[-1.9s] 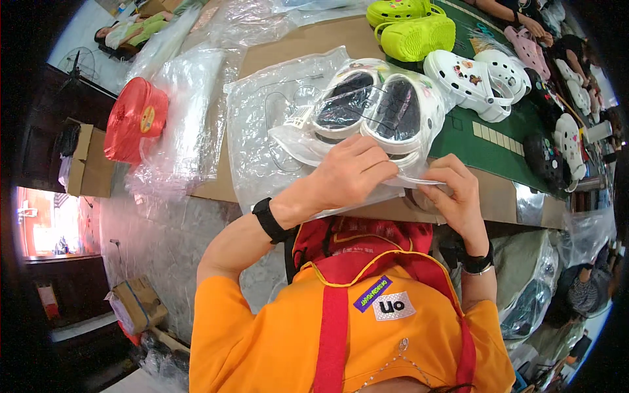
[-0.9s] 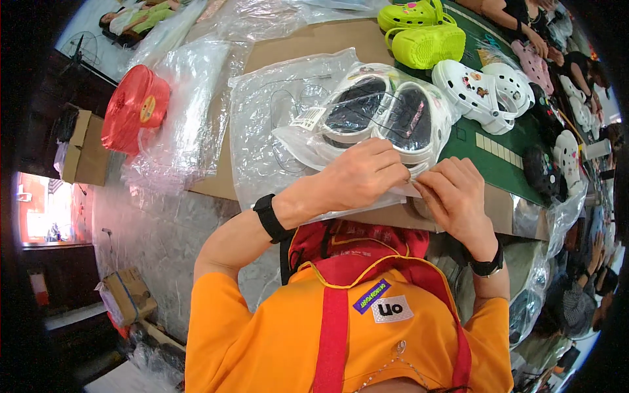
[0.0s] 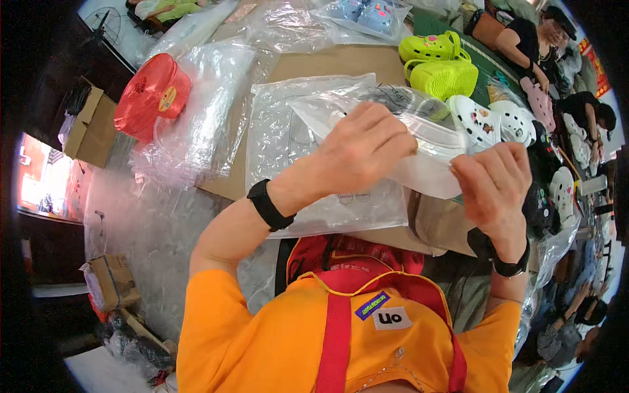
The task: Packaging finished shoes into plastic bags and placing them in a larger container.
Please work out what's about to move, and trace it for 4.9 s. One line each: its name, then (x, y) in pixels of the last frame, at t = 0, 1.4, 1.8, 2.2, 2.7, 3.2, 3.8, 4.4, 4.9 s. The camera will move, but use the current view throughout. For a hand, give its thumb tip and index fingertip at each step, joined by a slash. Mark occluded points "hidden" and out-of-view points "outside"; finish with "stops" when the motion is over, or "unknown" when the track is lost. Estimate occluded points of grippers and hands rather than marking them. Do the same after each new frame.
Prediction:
bagged pair of white clogs: (413, 138) (462, 153) (463, 177) (443, 172) (440, 159) (452, 154) (449, 155) (448, 154) (442, 153)
left hand: (398, 156)/(405, 148) (384, 105)/(387, 99) (438, 96)/(443, 94) (378, 74)/(379, 71) (349, 65)/(351, 59) (384, 82)/(384, 75) (416, 95)/(415, 85) (389, 93)/(380, 81) (382, 92)/(372, 81)
right hand: (459, 168)/(463, 163) (530, 144)/(537, 139) (467, 139)/(474, 128) (462, 130)/(461, 115) (452, 117)/(455, 112) (467, 124)/(473, 118) (459, 122)/(465, 117) (428, 109)/(432, 110) (432, 116)/(442, 111)

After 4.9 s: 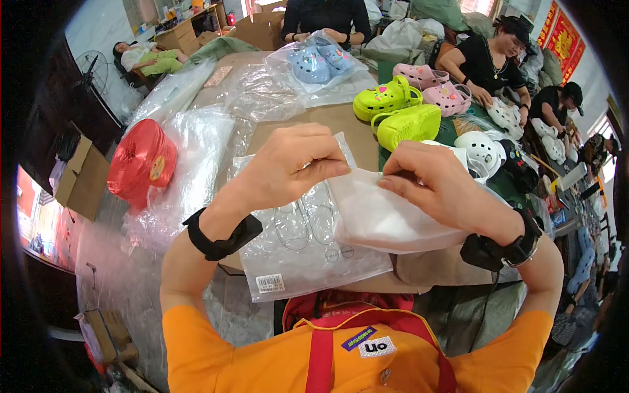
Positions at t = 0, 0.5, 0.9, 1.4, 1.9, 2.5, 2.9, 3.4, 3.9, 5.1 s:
bagged pair of white clogs: (398, 216) (400, 215) (403, 226) (387, 219) (392, 218) (400, 175) (365, 234) (358, 242) (372, 230) (527, 319)
left hand: (343, 173)/(334, 164) (328, 172)/(321, 166) (319, 176)/(315, 168) (294, 161)/(289, 157) (296, 149)/(290, 150) (311, 90)/(316, 99) (299, 248)/(299, 254) (311, 237)/(306, 230) (315, 221)/(305, 208) (384, 268)/(390, 259)
right hand: (386, 187)/(396, 180) (427, 202)/(439, 194) (451, 225)/(461, 214) (483, 242)/(493, 233) (492, 242)/(510, 239) (511, 171)/(517, 168) (448, 292)/(453, 286) (416, 250)/(407, 244) (429, 262)/(429, 234) (535, 336)/(544, 354)

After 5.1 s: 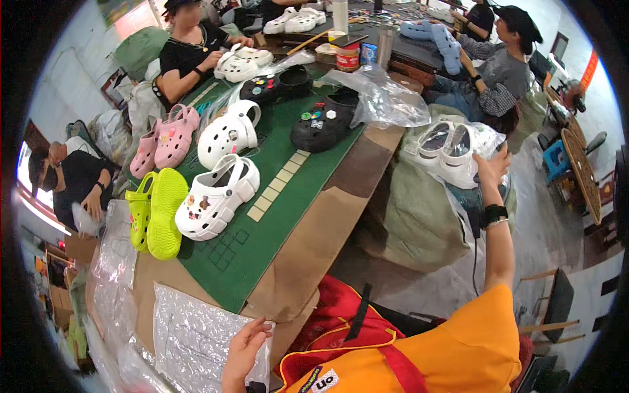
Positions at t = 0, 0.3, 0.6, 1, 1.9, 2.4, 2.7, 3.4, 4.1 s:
bagged pair of white clogs: (452, 149) (434, 141) stops
clear plastic bag: (385, 98) (385, 98) (380, 87) (292, 216) (252, 312) (250, 322) (229, 299) (245, 313) (226, 362)
left hand: (263, 335)/(263, 319) (262, 335)/(262, 321) (263, 339)/(261, 324) (249, 313)/(241, 284) (170, 347)/(155, 335) (179, 349)/(173, 340) (173, 348)/(176, 336) (210, 384)/(199, 363) (188, 318)/(170, 300)
right hand: (478, 151)/(508, 145) (390, 127)/(405, 90) (369, 110)/(373, 96) (276, 311)/(259, 307) (269, 269)/(255, 243) (234, 204)/(235, 207) (257, 183)/(256, 185) (282, 175)/(280, 171) (229, 323)/(195, 322)

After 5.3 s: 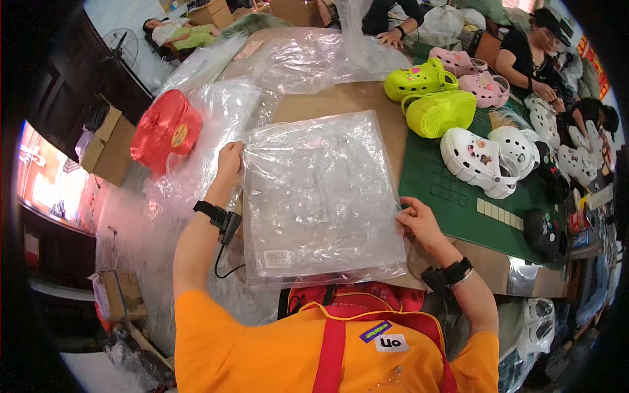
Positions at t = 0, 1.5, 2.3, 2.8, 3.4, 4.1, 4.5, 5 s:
clear plastic bag: (322, 201) (325, 202) (341, 201) (328, 202) (344, 172) (346, 168) stops
white clog with brown charms: (478, 162) (478, 162) (478, 162) (478, 162) (478, 162) (475, 160) (472, 173) (470, 186)
white clog with pink charm: (515, 150) (515, 150) (515, 150) (515, 150) (515, 150) (515, 150) (515, 150) (505, 162)
left hand: (242, 143)/(246, 149) (269, 172)/(260, 143) (279, 138)/(275, 136) (277, 156)/(272, 136) (360, 180)/(370, 153) (358, 213)/(374, 181) (381, 224)/(395, 201) (446, 232)/(457, 199)
right hand: (399, 216)/(398, 201) (387, 242)/(380, 229) (430, 238)/(428, 233) (389, 256)/(392, 244) (385, 240)/(383, 231) (490, 195)/(494, 179) (483, 209)/(489, 199) (514, 197)/(531, 179)

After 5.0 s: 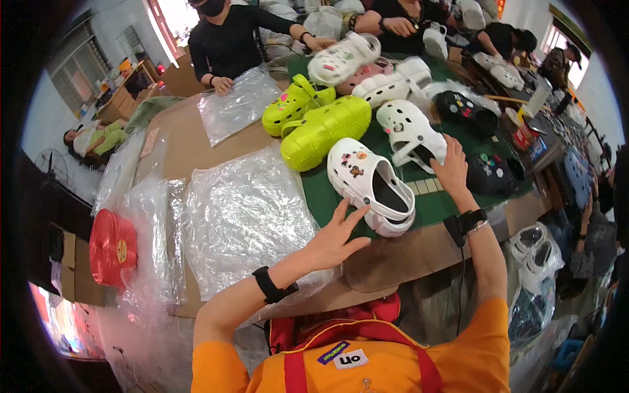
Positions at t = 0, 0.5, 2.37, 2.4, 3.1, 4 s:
clear plastic bag: (254, 231) (254, 231) (254, 231) (254, 231) (254, 231) (250, 243)
white clog with brown charms: (371, 185) (370, 187) (338, 213) (338, 211) (349, 207) (127, 249)
white clog with pink charm: (411, 135) (407, 160) (386, 216) (383, 217) (393, 223) (158, 254)
left hand: (366, 240)/(364, 204) (386, 240)/(391, 214) (376, 229)/(359, 210) (374, 233)/(357, 215) (381, 218)/(368, 215) (127, 269)/(127, 257)
right hand: (436, 161)/(446, 135) (435, 171)/(428, 173) (383, 241)/(375, 224) (383, 246)/(373, 230) (420, 228)/(422, 214) (328, 255)/(316, 249)

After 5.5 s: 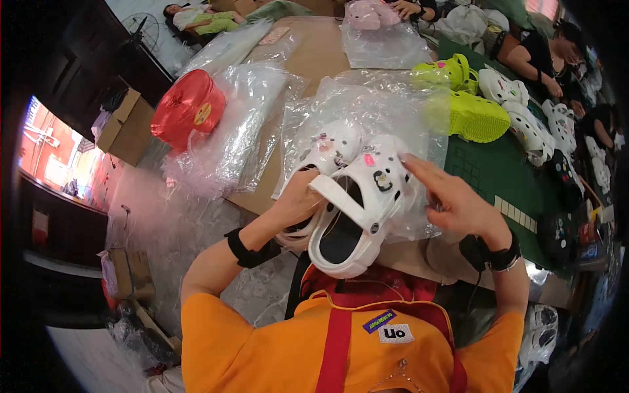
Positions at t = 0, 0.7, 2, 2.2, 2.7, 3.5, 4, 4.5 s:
clear plastic bag: (374, 147) (366, 166) (371, 163) (369, 166) (374, 168) (361, 163) (362, 161) (367, 159)
white clog with brown charms: (319, 172) (335, 155) (352, 124) (352, 127) stops
white clog with pink charm: (360, 204) (388, 171) (393, 137) (394, 141) (402, 140) stops
left hand: (335, 186)/(334, 187) (360, 164)/(355, 163) (376, 119)/(366, 116) (382, 128)/(362, 120) (384, 191)/(386, 152) (284, 184)/(296, 151) (296, 203)/(312, 192) (378, 208)/(377, 152)
right hand: (436, 210)/(405, 158) (405, 227)/(365, 204) (425, 244)/(404, 215) (420, 241)/(401, 213) (423, 241)/(407, 216) (420, 213)/(408, 193) (409, 192)/(409, 184) (391, 187)/(395, 183)

